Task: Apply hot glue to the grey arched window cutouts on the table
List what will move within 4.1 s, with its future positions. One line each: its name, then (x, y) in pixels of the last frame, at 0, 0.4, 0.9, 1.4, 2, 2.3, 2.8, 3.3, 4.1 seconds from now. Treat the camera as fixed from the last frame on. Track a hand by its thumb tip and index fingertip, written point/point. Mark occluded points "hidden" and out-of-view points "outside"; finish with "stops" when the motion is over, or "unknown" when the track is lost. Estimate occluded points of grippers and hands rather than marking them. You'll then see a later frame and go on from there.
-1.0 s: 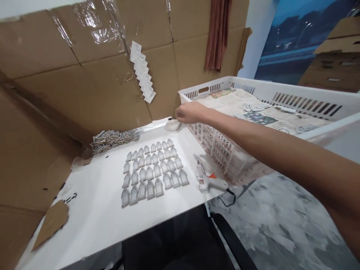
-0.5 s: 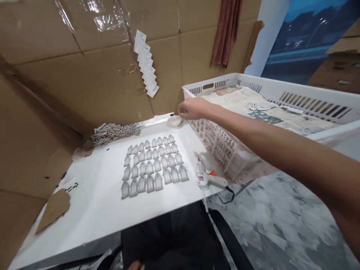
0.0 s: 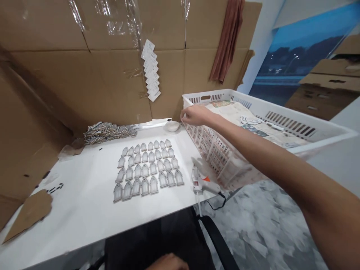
grey arched window cutout: (179, 178) (179, 178) (179, 178) (179, 177) (172, 176) (172, 176) (170, 175) (162, 178) (156, 184)
grey arched window cutout: (171, 178) (171, 178) (171, 178) (171, 178) (171, 178) (173, 180) (171, 179) (163, 180) (156, 186)
grey arched window cutout: (163, 180) (163, 180) (163, 180) (163, 180) (163, 180) (163, 180) (163, 180) (163, 182) (156, 188)
right hand: (186, 120)/(183, 120) (185, 119)/(183, 121) (182, 182)/(176, 172) (183, 189)/(175, 175) (175, 188)/(168, 174) (175, 190)/(168, 174) (172, 190)/(166, 174) (164, 191)/(158, 177) (158, 200)/(152, 183)

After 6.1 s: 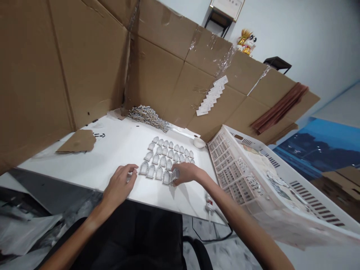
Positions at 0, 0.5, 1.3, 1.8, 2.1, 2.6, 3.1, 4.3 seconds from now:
grey arched window cutout: (175, 174) (175, 174) (181, 177) (181, 176) (182, 176) (188, 179) (188, 178) (198, 182)
grey arched window cutout: (174, 175) (174, 176) (180, 178) (180, 178) (181, 177) (187, 180) stops
right hand: (174, 187)/(172, 171) (174, 188)/(171, 172) (181, 189)/(177, 174) (182, 189)/(177, 173) (183, 188)/(178, 172) (190, 191)/(185, 176) (189, 190)/(184, 174) (199, 194)/(195, 178)

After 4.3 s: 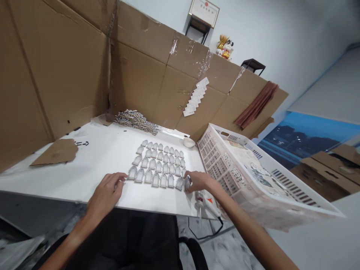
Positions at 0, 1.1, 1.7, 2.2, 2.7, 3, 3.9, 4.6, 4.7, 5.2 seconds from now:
white hot glue gun: (205, 202) (205, 202) (205, 202) (204, 198) (212, 185) (210, 188) (208, 190) (206, 189) stops
left hand: (121, 181)/(126, 179) (121, 181)/(126, 181) (121, 181)/(126, 179) (121, 180)/(127, 179) (179, 188)/(183, 186) (186, 190)/(189, 184) (186, 192)/(191, 186) (184, 195)/(189, 188) stops
right hand: (189, 194)/(185, 178) (189, 194)/(186, 179) (206, 198)/(205, 184) (212, 206)/(210, 202) (208, 188)/(206, 197) (206, 190)/(202, 197) (205, 190)/(205, 207) (203, 188)/(202, 205) (203, 188)/(201, 203) (203, 190)/(209, 209)

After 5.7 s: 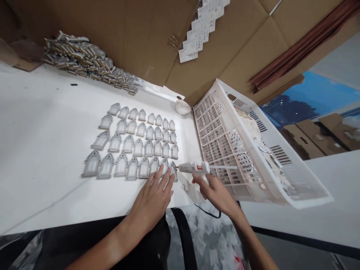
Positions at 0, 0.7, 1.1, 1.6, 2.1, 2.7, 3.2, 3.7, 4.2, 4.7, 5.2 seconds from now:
white hot glue gun: (196, 170) (212, 168) (202, 174) (198, 176) (197, 173) (206, 175) (189, 169) (189, 168) (183, 162) (196, 168) (195, 173)
left hand: (172, 190)/(175, 176) (168, 187)/(173, 175) (169, 187)/(174, 173) (170, 186)/(174, 172) (169, 185)/(175, 173) (168, 184)/(172, 172) (162, 189)/(169, 176) (163, 190)/(168, 177) (163, 190)/(168, 176) (159, 182)/(167, 177) (165, 181)/(167, 173)
right hand: (194, 174)/(196, 186) (210, 176)/(214, 192) (202, 179)/(200, 193) (199, 179)/(203, 196) (197, 180)/(206, 194) (205, 184)/(225, 198) (188, 174)/(191, 188) (187, 174)/(191, 187) (181, 168)/(196, 180) (196, 177)/(210, 189) (195, 179)/(200, 192)

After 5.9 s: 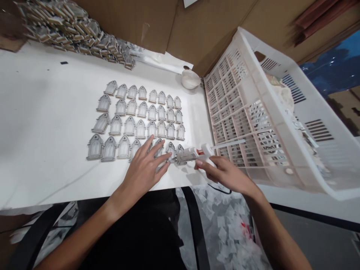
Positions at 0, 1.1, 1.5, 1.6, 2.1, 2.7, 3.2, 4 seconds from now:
white hot glue gun: (196, 155) (191, 156) (202, 157) (199, 159) (181, 148) (180, 146) (184, 147) (184, 158)
left hand: (167, 163)/(171, 155) (168, 163)/(171, 155) (159, 163)/(163, 152) (154, 163)/(160, 155) (155, 165)/(160, 159) stops
right hand: (196, 161)/(200, 174) (190, 165)/(209, 172) (202, 168)/(227, 177) (198, 168)/(220, 178) (179, 156)/(196, 169) (178, 153)/(194, 165) (181, 158)/(207, 167) (184, 164)/(187, 176)

